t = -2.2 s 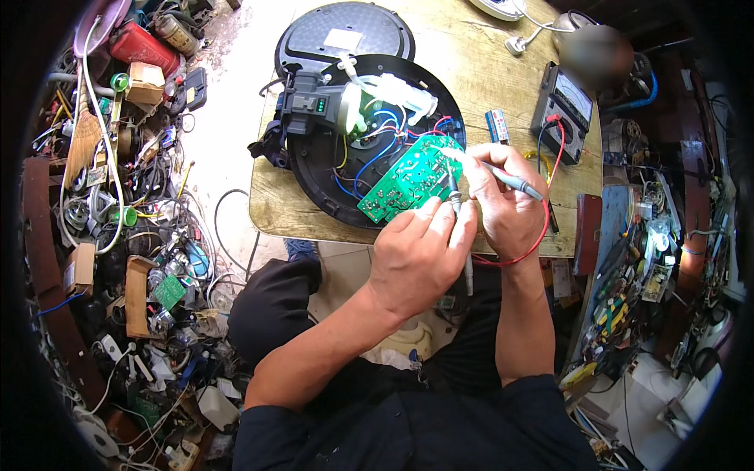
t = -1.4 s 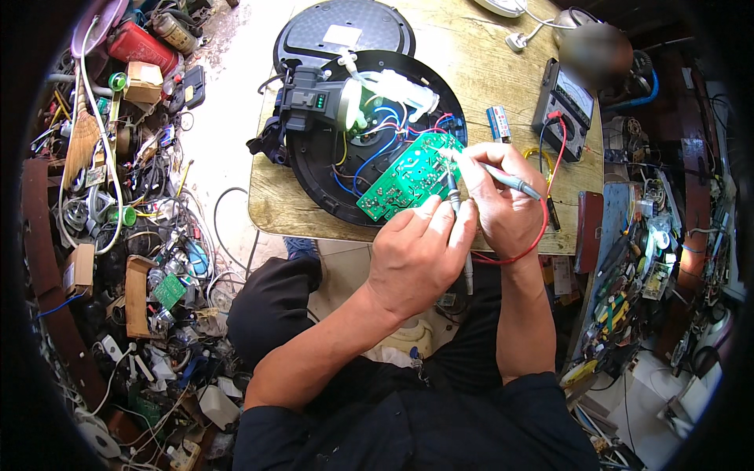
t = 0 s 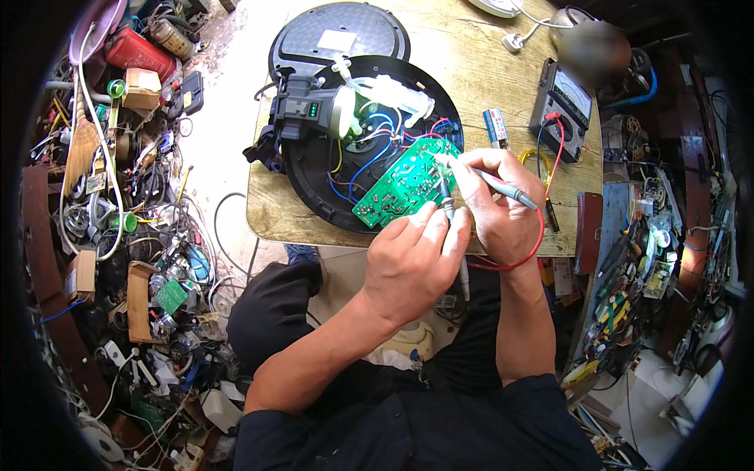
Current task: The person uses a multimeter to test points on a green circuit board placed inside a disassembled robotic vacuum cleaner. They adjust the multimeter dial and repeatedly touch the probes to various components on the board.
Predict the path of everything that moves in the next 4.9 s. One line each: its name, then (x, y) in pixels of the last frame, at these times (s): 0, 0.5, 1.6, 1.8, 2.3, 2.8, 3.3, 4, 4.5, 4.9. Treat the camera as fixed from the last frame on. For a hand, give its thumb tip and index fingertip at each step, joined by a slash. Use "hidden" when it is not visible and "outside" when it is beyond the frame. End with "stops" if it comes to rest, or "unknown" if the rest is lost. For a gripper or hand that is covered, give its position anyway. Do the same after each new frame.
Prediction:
grey multimeter probe with red tip and lead: (492, 181) (485, 183) (493, 184) (493, 184) (496, 182) (503, 176) (501, 181) (515, 175) (488, 174) (485, 174)
right hand: (464, 169)/(462, 165) (459, 170)/(459, 166) (463, 168)/(464, 166) (461, 169)/(464, 168) (463, 165)/(466, 164) (472, 162)/(471, 157) (472, 164)/(469, 164) (489, 154)/(482, 143) (469, 165)/(473, 139) (465, 167)/(469, 139)

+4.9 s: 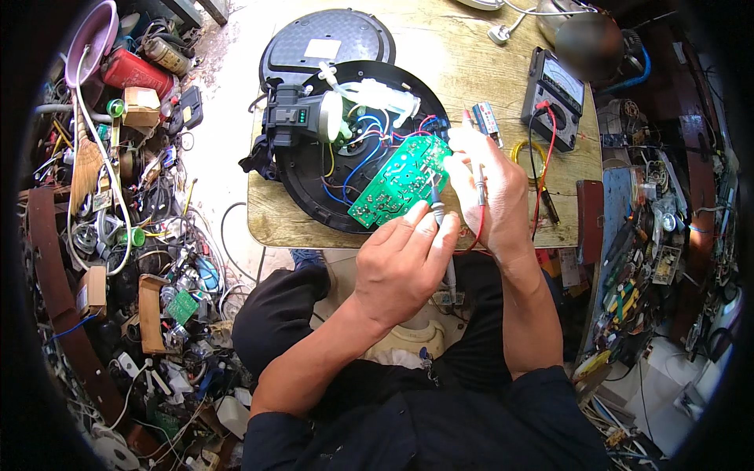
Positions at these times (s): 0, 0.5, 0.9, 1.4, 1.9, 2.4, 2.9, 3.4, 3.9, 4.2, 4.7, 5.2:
grey multimeter probe with red tip and lead: (476, 168) (485, 166) (515, 173) (508, 201) (509, 201) (496, 199) (490, 191) (483, 183) (500, 171) (483, 173) (483, 186) (488, 182)
grey multimeter probe with black tip and lead: (441, 223) (455, 231) (478, 271) (492, 245) (491, 235) (486, 236) (488, 237) (482, 237) (487, 224) (478, 228) stops
left hand: (443, 238)/(452, 216) (467, 246)/(467, 222) (500, 264)/(481, 239) (491, 239)/(484, 213) (499, 240)/(487, 222) (492, 241)/(477, 231) (495, 241)/(479, 239) (485, 235)/(475, 231) (493, 216)/(490, 202) (485, 223)/(473, 194) (482, 230)/(471, 208) (487, 226)/(475, 210)
right hand: (455, 163)/(457, 135) (467, 156)/(471, 131) (490, 164)/(494, 142) (496, 223)/(491, 183) (500, 224)/(491, 187) (494, 224)/(480, 187) (489, 219)/(476, 182) (480, 209)/(468, 168) (492, 177)/(483, 153) (478, 181)/(470, 158) (467, 188)/(462, 164) (473, 180)/(466, 169)

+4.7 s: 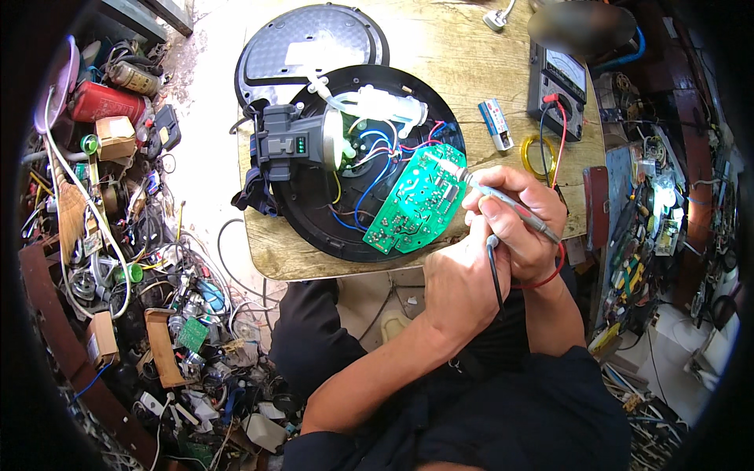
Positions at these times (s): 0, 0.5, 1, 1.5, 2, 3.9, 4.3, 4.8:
grey multimeter probe with red tip and lead: (504, 199) (508, 194) (505, 199) (507, 202) (506, 202) (507, 202) (510, 207) (554, 189)
grey multimeter probe with black tip and lead: (491, 243) (495, 240) (494, 242) (495, 244) (496, 244) (500, 247) (499, 251) (513, 275)
left hand: (501, 239)/(487, 216) (506, 236)/(492, 219) (506, 242)/(489, 222) (505, 244)/(492, 225) (503, 244)/(490, 227) (502, 244)/(492, 231) (507, 248)/(493, 224) (528, 258)/(522, 247)
right hand: (488, 203)/(479, 175) (494, 195)/(483, 179) (489, 199)/(480, 185) (488, 200)/(481, 188) (490, 201)/(482, 187) (492, 203)/(485, 191) (490, 208)/(487, 192) (553, 193)/(538, 163)

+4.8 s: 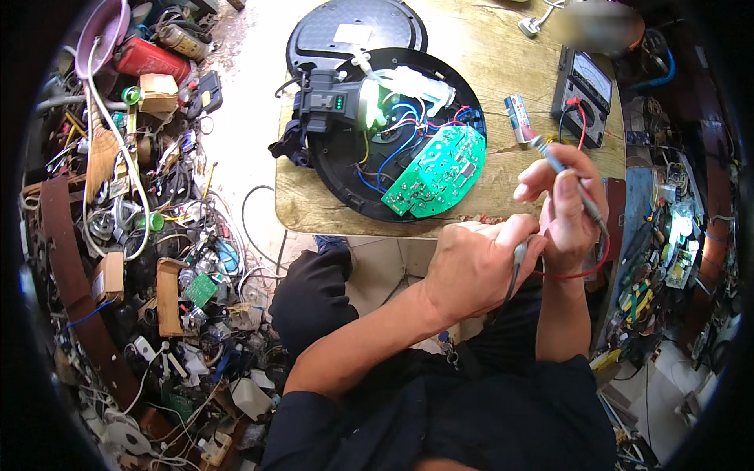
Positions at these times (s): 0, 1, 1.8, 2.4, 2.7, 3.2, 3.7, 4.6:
grey multimeter probe with red tip and lead: (563, 174) (550, 275) (504, 317) (510, 280) (506, 282) (518, 342) (517, 362) (447, 366)
grey multimeter probe with black tip and lead: (518, 257) (502, 290) (474, 321) (486, 311) (492, 308) (517, 359) (516, 387) (444, 401)
beige power strip: hidden (460, 386) (453, 298) (434, 265) (425, 249) (410, 224) stops
left hand: (534, 242)/(530, 230) (481, 302)/(520, 313) (455, 328)/(494, 345) (466, 318)/(500, 317) (475, 326)/(500, 316) (484, 379)/(505, 364) (490, 398)/(487, 384) (426, 415)/(428, 394)
right hand: (562, 177)/(550, 150) (524, 285)/(551, 255) (455, 295)/(459, 290) (430, 295)/(454, 277) (421, 285)/(445, 264) (401, 266)/(409, 242) (429, 276)/(435, 262) (329, 177)/(332, 156)

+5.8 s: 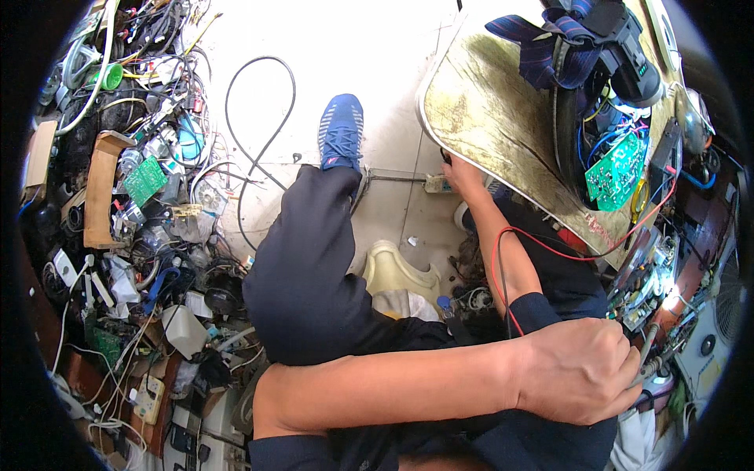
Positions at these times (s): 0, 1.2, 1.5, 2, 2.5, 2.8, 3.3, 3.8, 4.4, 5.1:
grey multimeter probe with red tip and lead: (647, 346) (640, 337) (639, 337) (639, 341) (629, 354) (627, 347) (628, 330) (625, 332) (635, 319) (612, 293)
grey multimeter probe with black tip and lead: (642, 374) (644, 364) (644, 365) (643, 370) (625, 377) (616, 375) (612, 353) (626, 326) (630, 318) (610, 307)
black headlamp with blue strap: (624, 59) (624, 59) (624, 59) (624, 59) (624, 59) (624, 59) (624, 59) (624, 59) (624, 59) (568, 33)
black power plug with cord: (447, 157) (456, 146) (456, 145) (457, 145) hidden hidden hidden hidden hidden hidden
left hand: (612, 398)/(606, 382) (614, 383)/(608, 371) (613, 384)/(607, 370) (611, 389)/(605, 375) (595, 392)/(612, 369) (584, 390)/(612, 371) (584, 373)/(616, 361) (594, 337)/(625, 345) (602, 334)/(633, 343) (585, 318)/(606, 318)
right hand: (447, 165)/(449, 152) (450, 151)/(457, 140) (449, 150)/(458, 143) (448, 154)/(458, 148) (435, 145)/(446, 140) (429, 146)/(439, 141) (416, 170)/(425, 163) (478, 313)/(480, 300) (631, 334)/(652, 335) (581, 48)/(568, 15)

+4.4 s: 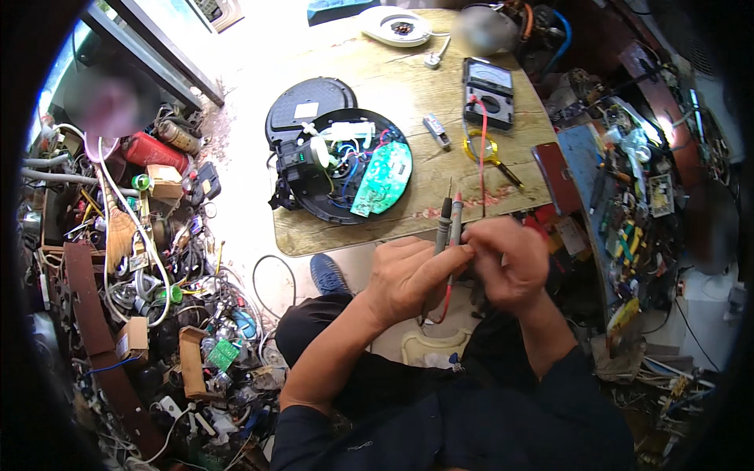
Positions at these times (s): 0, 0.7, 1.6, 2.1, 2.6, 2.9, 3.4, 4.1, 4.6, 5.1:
grey multimeter probe with red tip and lead: (455, 230) (480, 230) (483, 275) (476, 274) (479, 270) (481, 268) (484, 261) (488, 271) (441, 239) (461, 273)
grey multimeter probe with black tip and lead: (442, 235) (491, 239) (491, 283) (480, 286) (485, 285) (485, 285) (489, 281) (477, 271) (424, 244) (440, 278)
black headlamp with blue strap: (302, 161) (295, 171) (625, 90) (577, 116) (549, 116) (545, 111) (535, 109) hidden hidden hidden
left hand: (452, 266)/(467, 245) (480, 266)/(495, 249) (474, 305)/(494, 295) (466, 307)/(487, 296) (469, 305)/(493, 294) (470, 303)/(495, 290) (475, 298)/(499, 285) (480, 306)/(500, 290) (363, 271)/(468, 281) (391, 335)/(468, 295)
right hand: (472, 240)/(472, 222) (306, 166)/(293, 161) (647, 72)/(638, 58) (590, 118)/(593, 101) (557, 111)/(563, 98) (548, 109)/(555, 93) (534, 115)/(542, 88) (504, 106)/(501, 92) (507, 98)/(496, 93) (501, 97)/(492, 98)

